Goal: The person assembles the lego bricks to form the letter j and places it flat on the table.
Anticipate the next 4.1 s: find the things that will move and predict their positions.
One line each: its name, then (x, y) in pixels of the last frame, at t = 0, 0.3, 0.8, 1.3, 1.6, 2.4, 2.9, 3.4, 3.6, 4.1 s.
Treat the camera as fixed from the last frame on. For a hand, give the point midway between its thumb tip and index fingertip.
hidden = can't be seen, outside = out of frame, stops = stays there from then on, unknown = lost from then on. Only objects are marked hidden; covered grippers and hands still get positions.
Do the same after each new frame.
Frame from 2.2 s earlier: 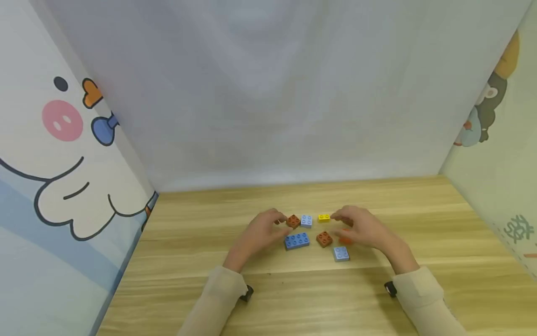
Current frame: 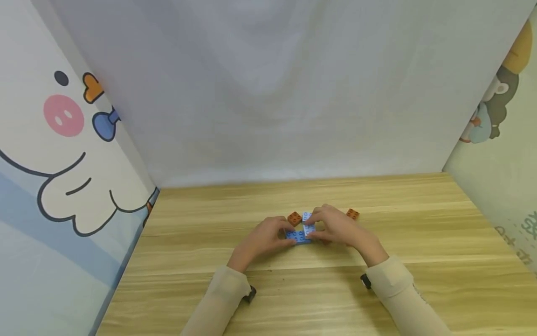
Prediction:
brown square lego brick: (294, 218) (294, 218) (294, 218) (294, 218) (296, 218) (292, 222) (285, 232) stops
left hand: (291, 233) (291, 233) (292, 234) (292, 227) (293, 215) (291, 220) (286, 231) stops

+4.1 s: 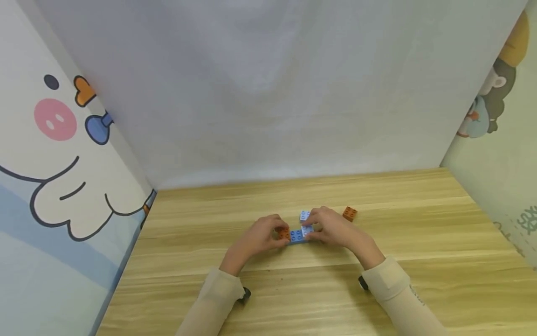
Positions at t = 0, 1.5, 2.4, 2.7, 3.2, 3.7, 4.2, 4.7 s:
brown square lego brick: hidden (317, 223) (309, 227) (309, 228) stops
orange square lego brick: hidden hidden hidden hidden hidden (350, 235) (352, 236) (335, 229)
left hand: (285, 232) (300, 231) stops
right hand: (298, 228) (311, 222) (302, 227) (302, 227) (305, 226) (334, 227) (342, 234) (326, 228)

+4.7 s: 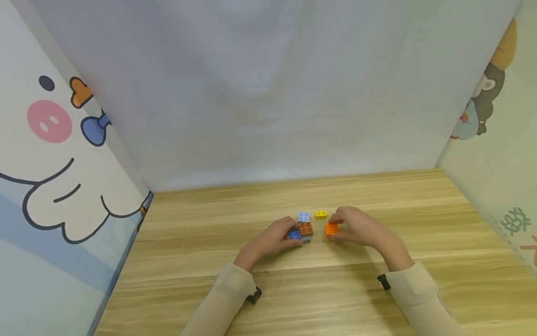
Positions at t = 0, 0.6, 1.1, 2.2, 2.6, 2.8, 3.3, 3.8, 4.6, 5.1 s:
orange square lego brick: (331, 230) (312, 223) (306, 224) stops
right hand: (323, 228) (304, 222) (299, 224) (300, 226) (300, 227) (299, 227) (299, 227) (300, 212) (299, 212) (298, 208)

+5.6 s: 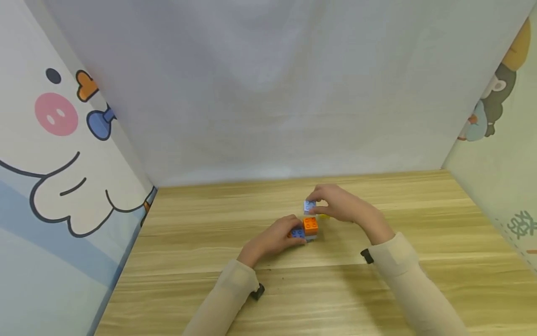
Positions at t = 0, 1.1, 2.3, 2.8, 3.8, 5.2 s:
light blue square lego brick: (310, 206) (310, 220) stops
brown square lego brick: hidden hidden hidden (350, 214) (326, 207) (310, 217)
right hand: (302, 206) (304, 220) (335, 203) (342, 213) (319, 207) (304, 215)

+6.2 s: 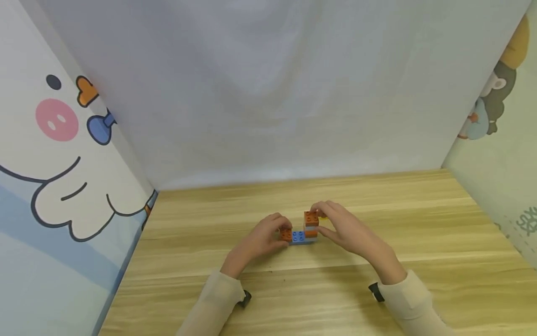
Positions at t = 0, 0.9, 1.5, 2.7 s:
long blue lego brick: (299, 238) (298, 249) stops
small yellow lego brick: (324, 217) (324, 217) hidden (308, 208)
right hand: (308, 218) (306, 212) (305, 213) (304, 204)

